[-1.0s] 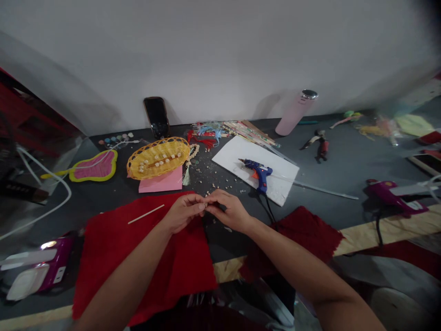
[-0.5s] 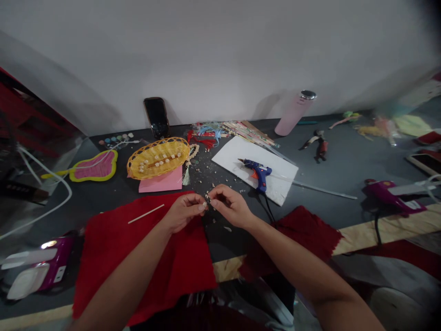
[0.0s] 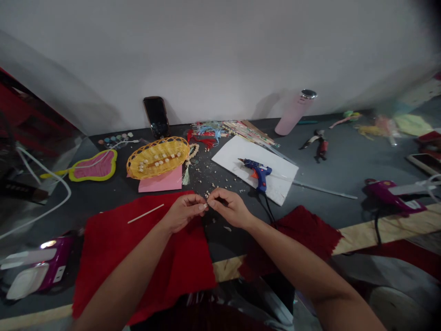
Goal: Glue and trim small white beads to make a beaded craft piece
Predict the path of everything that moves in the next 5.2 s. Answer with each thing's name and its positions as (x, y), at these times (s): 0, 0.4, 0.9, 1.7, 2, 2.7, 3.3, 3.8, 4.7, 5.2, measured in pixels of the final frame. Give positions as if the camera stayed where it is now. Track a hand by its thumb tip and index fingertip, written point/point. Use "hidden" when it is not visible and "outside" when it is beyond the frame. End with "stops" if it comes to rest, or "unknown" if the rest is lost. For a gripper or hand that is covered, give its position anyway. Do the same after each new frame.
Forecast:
small white beaded craft piece: (205, 205) (199, 200) (199, 199) (195, 200) (197, 201) (194, 200) (199, 199) (203, 205) stops
left hand: (205, 207)/(205, 206) (198, 199)/(199, 201) (199, 199)/(201, 200) (196, 199)/(197, 201) (197, 201)/(199, 203) (196, 199)/(197, 202) (198, 200)/(200, 199) (203, 207)/(204, 205) stops
right hand: (211, 201)/(209, 204) (226, 185)/(226, 200) (212, 197)/(206, 196) (229, 182)/(227, 198) (208, 206)/(205, 188) (209, 201)/(207, 192) (215, 199)/(215, 210) (206, 208)/(200, 203) stops

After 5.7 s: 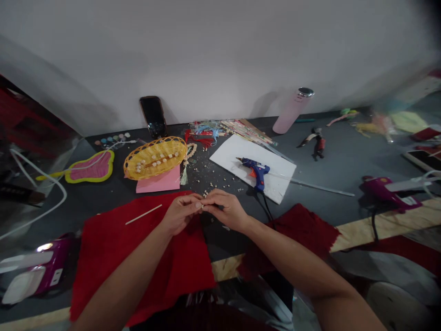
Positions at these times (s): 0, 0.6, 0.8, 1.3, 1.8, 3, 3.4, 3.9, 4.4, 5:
blue hot glue gun: (258, 168) (258, 168) (258, 168) (258, 168) (258, 168) (257, 167) (257, 166) (266, 158) (257, 167) (227, 191)
small white beaded craft piece: (201, 205) (201, 203) (202, 203) (202, 203) (202, 203) (198, 198) (196, 198) (196, 197) (190, 191) (192, 190)
left hand: (201, 205)/(201, 208) (199, 202)/(202, 204) (200, 204)/(204, 203) (200, 202)/(204, 203) (201, 203)/(204, 201) (196, 197)/(200, 199) (193, 197)/(197, 199) (194, 197)/(197, 199) (189, 192)/(191, 194) (190, 191)/(190, 194)
right hand: (204, 208)/(199, 206) (206, 205)/(198, 203) (206, 205)/(197, 202) (205, 206)/(200, 203) (208, 202)/(200, 200) (257, 174)/(263, 183) (260, 173)/(265, 180) (269, 166)/(267, 173) (247, 184)/(241, 179) (228, 205)/(221, 204)

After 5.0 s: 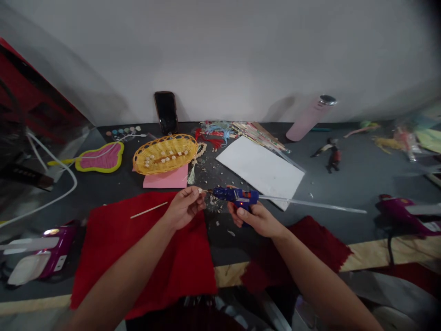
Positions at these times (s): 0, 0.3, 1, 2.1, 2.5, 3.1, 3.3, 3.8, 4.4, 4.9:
blue hot glue gun: (239, 197) (236, 198) (237, 199) (240, 195) (271, 173) (269, 173) (273, 175) stops
small white beaded craft piece: (201, 190) (201, 191) (201, 192) (200, 191) (200, 191) (201, 193) (201, 193) (206, 196) (210, 200) (210, 202)
left hand: (199, 192)/(199, 195) (199, 192)/(199, 195) (200, 193)/(200, 196) (198, 191)/(199, 194) (198, 191)/(199, 193) (200, 193)/(201, 196) (200, 194)/(200, 196) (205, 196)/(205, 200) (208, 200)/(208, 204) (209, 201)/(207, 206)
right hand: (238, 211)/(230, 208) (235, 212)/(230, 215) (235, 213)/(232, 220) (246, 204)/(232, 206) (273, 173)/(262, 183) (263, 179)/(267, 180) (230, 199)/(232, 200) (220, 199)/(217, 199) (215, 204)/(213, 203) (216, 205)/(213, 205)

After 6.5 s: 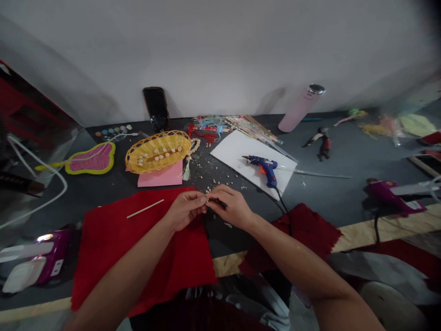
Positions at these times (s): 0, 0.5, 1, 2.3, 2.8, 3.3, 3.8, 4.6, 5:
blue hot glue gun: (266, 165) (266, 165) (266, 165) (266, 165) (266, 165) (266, 165) (267, 166) (247, 166) (227, 179)
small white beaded craft piece: (207, 199) (206, 198) (206, 198) (206, 199) (206, 199) (205, 196) (204, 195) (195, 189) (193, 186)
left hand: (206, 200)/(206, 201) (206, 199)/(207, 200) (205, 197)/(206, 201) (206, 200)/(205, 202) (206, 200)/(205, 200) (203, 196)/(203, 198) (202, 196)/(202, 198) (194, 191)/(193, 192) (191, 187)/(190, 190)
right hand: (210, 202)/(205, 198) (210, 201)/(204, 197) (209, 202)/(204, 198) (208, 204)/(204, 200) (209, 203)/(204, 197) (264, 169)/(263, 168) (268, 173)/(276, 181) (248, 185)/(242, 175) (236, 194)/(229, 195)

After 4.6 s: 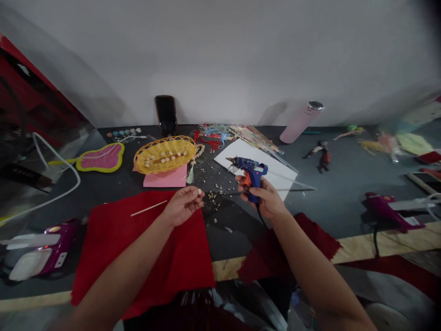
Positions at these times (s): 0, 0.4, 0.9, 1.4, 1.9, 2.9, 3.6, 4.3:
blue hot glue gun: (251, 169) (233, 180) (230, 183) (230, 184) (230, 185) (230, 185) (262, 167) (267, 167)
right hand: (250, 189)/(244, 180) (238, 197)/(231, 199) (234, 199)/(230, 203) (234, 200)/(231, 202) (233, 201)/(229, 202) (233, 202)/(228, 202) (262, 181)/(255, 174) (268, 171)/(267, 172)

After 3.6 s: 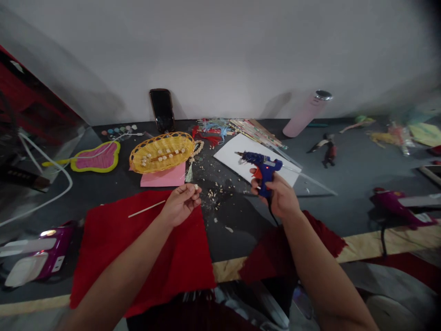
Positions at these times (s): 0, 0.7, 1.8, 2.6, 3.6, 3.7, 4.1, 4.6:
small white beaded craft piece: (196, 187) (197, 188) (199, 191) (207, 198) stops
left hand: (194, 188)/(195, 190) (196, 190)/(195, 192) (198, 192)/(197, 194) (206, 198)/(206, 200) stops
right hand: (265, 180)/(257, 172) (271, 168)/(269, 169) (217, 194)/(216, 195) (213, 200)/(212, 201) (214, 203)/(211, 204) (214, 203)/(210, 204) (238, 183)/(233, 178) (263, 177)/(272, 186)

